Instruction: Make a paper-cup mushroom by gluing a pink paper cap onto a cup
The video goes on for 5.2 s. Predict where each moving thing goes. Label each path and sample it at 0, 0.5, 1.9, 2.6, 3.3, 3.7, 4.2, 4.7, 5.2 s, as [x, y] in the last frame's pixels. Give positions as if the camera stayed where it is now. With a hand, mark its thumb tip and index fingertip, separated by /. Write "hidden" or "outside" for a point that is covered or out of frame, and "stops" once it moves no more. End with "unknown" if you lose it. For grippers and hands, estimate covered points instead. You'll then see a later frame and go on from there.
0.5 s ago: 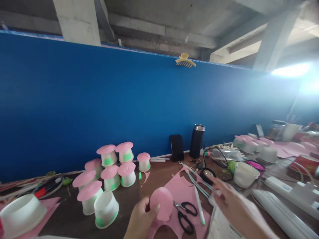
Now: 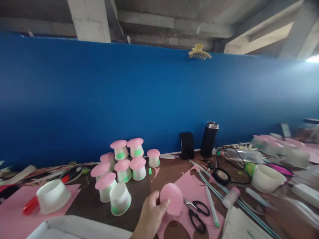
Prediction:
pink paper circle: [172, 199] [169, 197] [169, 202] [165, 197] [166, 196] [166, 197] [166, 196] [166, 196] [165, 199]
small white and blue glue tube: [256, 196] hidden [177, 187] [185, 190] [184, 195] [183, 196] [183, 194] [182, 196] [182, 197]
left hand: [169, 199]/[167, 204] [166, 201]/[165, 192] [165, 203]/[169, 207] [163, 197]/[164, 207] [163, 198]/[164, 209] [163, 200]/[164, 209] [163, 199]/[164, 209] [163, 201]/[164, 209] [165, 199]/[167, 207]

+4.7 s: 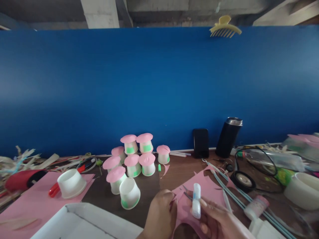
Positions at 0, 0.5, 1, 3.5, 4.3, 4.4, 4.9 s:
small white and blue glue tube: [196, 200] [194, 201] [193, 199] [170, 161] stops
pink-ended glue stick: [256, 208] [256, 208] [256, 208] [267, 199] [196, 199] [195, 201] [194, 206]
left hand: [173, 201]/[175, 210] [176, 199]/[178, 208] [175, 199]/[177, 206] [173, 199]/[178, 205] [173, 197]/[171, 208] [173, 196]/[169, 207] [173, 196]/[168, 205]
right hand: [196, 199]/[191, 195] [194, 202]/[190, 198] [193, 203]/[190, 197] [264, 189]/[266, 182] [194, 204]/[191, 194] [194, 208]/[190, 197] [190, 213]/[186, 201]

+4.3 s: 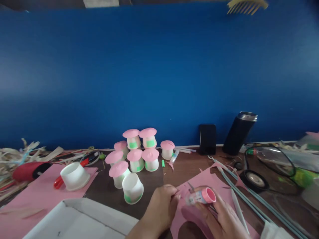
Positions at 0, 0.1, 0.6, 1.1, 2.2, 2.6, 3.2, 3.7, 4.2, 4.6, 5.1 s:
pink-ended glue stick: [201, 197] [200, 199] [198, 203] [193, 205] [209, 198] [197, 206] [199, 202] [193, 201] [203, 194] [192, 195] [192, 194]
left hand: [177, 194]/[175, 206] [177, 193]/[173, 205] [177, 193]/[172, 202] [179, 197]/[176, 207] [182, 200]/[183, 207] [181, 201]/[183, 206] [180, 201]/[184, 201] [180, 199]/[182, 204] [179, 200]/[183, 203] [179, 200]/[181, 205] [178, 196]/[180, 204]
right hand: [200, 204]/[197, 193] [200, 207]/[195, 196] [195, 212]/[191, 199] [192, 209]/[187, 201] [202, 208]/[201, 199] [193, 211]/[188, 204] [198, 211]/[194, 202] [191, 207]/[187, 200] [200, 204]/[198, 198] [188, 201]/[186, 195] [190, 200]/[186, 195]

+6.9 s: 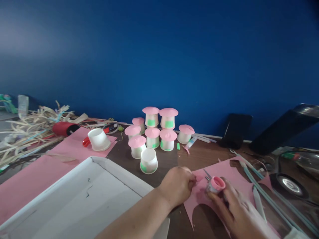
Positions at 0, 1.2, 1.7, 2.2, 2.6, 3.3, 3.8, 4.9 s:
pink-ended glue stick: [215, 185] [213, 187] [211, 184] [209, 182] [217, 183] [216, 185] [217, 186] [219, 203]
right hand: [214, 193]/[212, 185] [213, 193]/[210, 188] [210, 188]/[208, 186] [209, 186]/[208, 186] [216, 187]/[216, 187] [214, 189]/[211, 185] [216, 192]/[214, 188] [218, 203]/[218, 203]

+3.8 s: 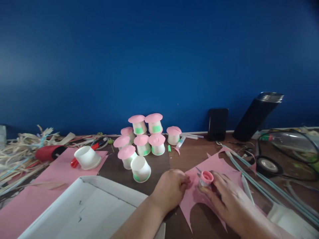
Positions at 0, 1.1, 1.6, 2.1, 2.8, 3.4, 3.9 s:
pink-ended glue stick: [205, 180] [210, 196] [205, 186] [209, 184] [212, 180] [213, 179] [201, 179]
right hand: [205, 186]/[203, 183] [209, 197]/[209, 196] [204, 191]/[203, 187] [205, 188]/[207, 189] [206, 185]/[209, 188] [208, 184]/[212, 187] [199, 183]/[200, 182]

